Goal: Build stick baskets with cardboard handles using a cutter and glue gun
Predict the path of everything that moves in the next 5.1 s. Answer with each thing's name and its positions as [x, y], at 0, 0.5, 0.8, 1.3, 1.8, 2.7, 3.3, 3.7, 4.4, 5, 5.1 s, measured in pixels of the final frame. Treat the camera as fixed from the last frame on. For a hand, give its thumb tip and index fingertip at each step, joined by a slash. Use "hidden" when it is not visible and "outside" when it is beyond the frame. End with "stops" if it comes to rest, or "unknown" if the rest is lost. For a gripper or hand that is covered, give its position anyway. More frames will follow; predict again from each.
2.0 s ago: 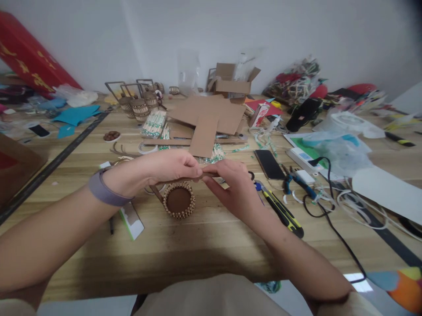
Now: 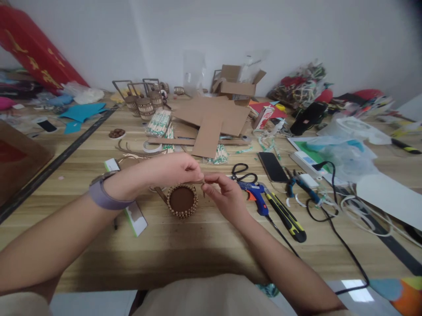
left hand: [201, 177]/[191, 185] [143, 183]/[156, 158] [153, 185]/[165, 166] [151, 182]/[163, 166] [202, 175]/[190, 188] [207, 180]/[193, 186] [205, 179]/[191, 187] [202, 179]/[188, 187] [142, 150]/[149, 143] [158, 188]/[161, 167] [156, 190]/[160, 168]

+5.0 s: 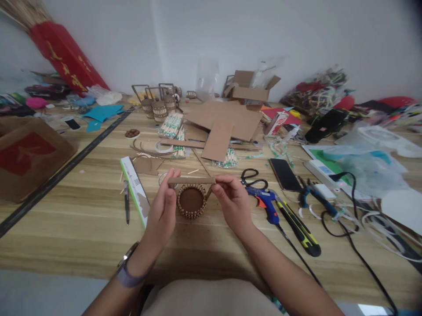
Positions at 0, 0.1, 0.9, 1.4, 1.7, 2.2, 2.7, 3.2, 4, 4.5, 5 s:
left hand: [172, 187]/[175, 167] [171, 187]/[174, 168] [194, 221]/[171, 176] [195, 215]/[195, 217] [213, 212]/[214, 217] [209, 198]/[207, 202] [191, 211]/[168, 177] [191, 209]/[178, 185] [197, 215]/[179, 184] [197, 214]/[178, 182] [200, 211]/[182, 182]

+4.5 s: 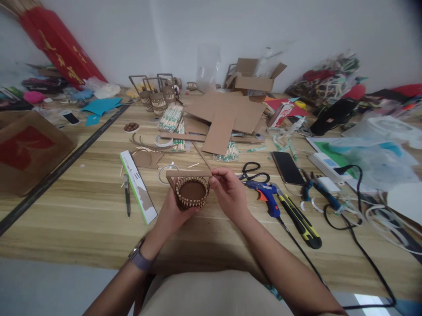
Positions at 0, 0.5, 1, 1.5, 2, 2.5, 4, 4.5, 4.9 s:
stick basket with cardboard handle: [191, 190] [192, 189] [191, 188] [192, 189] [189, 189] [190, 188] [199, 183] stops
round stick and cardboard tray: [193, 191] [193, 191] [193, 191] [193, 192] [190, 193] [191, 192] [197, 178] [199, 183] [171, 201]
long narrow cardboard strip: [202, 155] [202, 155] [202, 155] [202, 155] [202, 155] [202, 155] hidden [214, 166] [208, 164]
left hand: [197, 207]/[178, 176] [200, 204]/[182, 176] [198, 204]/[178, 177] [199, 206]/[171, 176] [193, 210]/[170, 184] [190, 206]/[178, 180] [188, 191]/[188, 174] [198, 193]/[197, 197] [173, 212]/[174, 216]

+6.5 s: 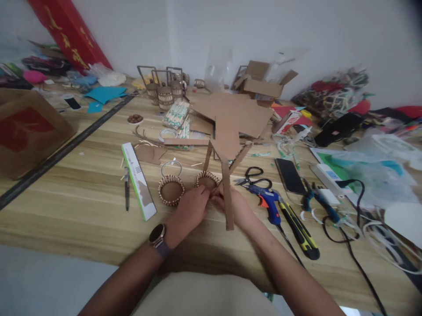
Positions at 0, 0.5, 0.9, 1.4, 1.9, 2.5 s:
long narrow cardboard strip: [236, 162] [233, 169] [236, 171] [234, 173] [234, 167] [231, 168]
right hand: [216, 197]/[214, 201] [215, 198]/[217, 202] [216, 197]/[216, 198] [217, 195]/[215, 199] [228, 199]/[224, 196] [274, 219]/[274, 214]

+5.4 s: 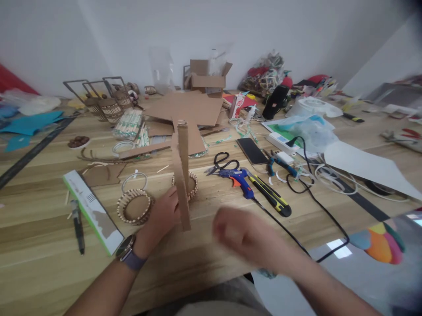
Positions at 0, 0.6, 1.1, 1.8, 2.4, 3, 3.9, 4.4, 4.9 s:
long narrow cardboard strip: [183, 154] [190, 152] [204, 119] [209, 141] [213, 141] [212, 140] [212, 140] [205, 134] [199, 128]
blue hot glue gun: [239, 179] [238, 177] [243, 186] [222, 202] [223, 204] stops
left hand: [185, 197]/[186, 200] [185, 197]/[187, 200] [176, 193]/[177, 199] [183, 192]/[185, 198] [184, 191]/[185, 198] [184, 191]/[186, 197] [184, 191]/[183, 200] unknown
right hand: [230, 209]/[230, 218] [239, 186]/[242, 186] [232, 199]/[232, 196] [211, 211]/[214, 213] [208, 210]/[207, 207] [208, 210]/[207, 206] [209, 209]/[208, 207] [210, 209]/[208, 208] [211, 209]/[214, 213]

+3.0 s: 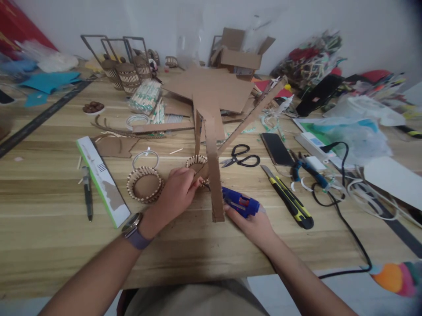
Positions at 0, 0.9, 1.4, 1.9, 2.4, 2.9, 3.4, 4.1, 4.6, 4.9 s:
long narrow cardboard strip: [241, 127] [241, 127] [235, 119] [229, 110] [228, 109] [230, 108] [230, 108] [230, 107] [215, 104] [215, 103]
blue hot glue gun: [241, 203] [241, 202] [241, 203] [242, 205] [239, 204] [238, 203] [238, 203] [237, 203] [234, 208] [230, 207]
right hand: [223, 205]/[220, 200] [223, 204]/[221, 202] [224, 205]/[221, 202] [227, 205]/[229, 210] [225, 204]/[224, 205] [224, 203]/[223, 204] [224, 203]/[223, 205] [223, 204]/[224, 207] [223, 209]/[231, 217] [220, 208]/[228, 215]

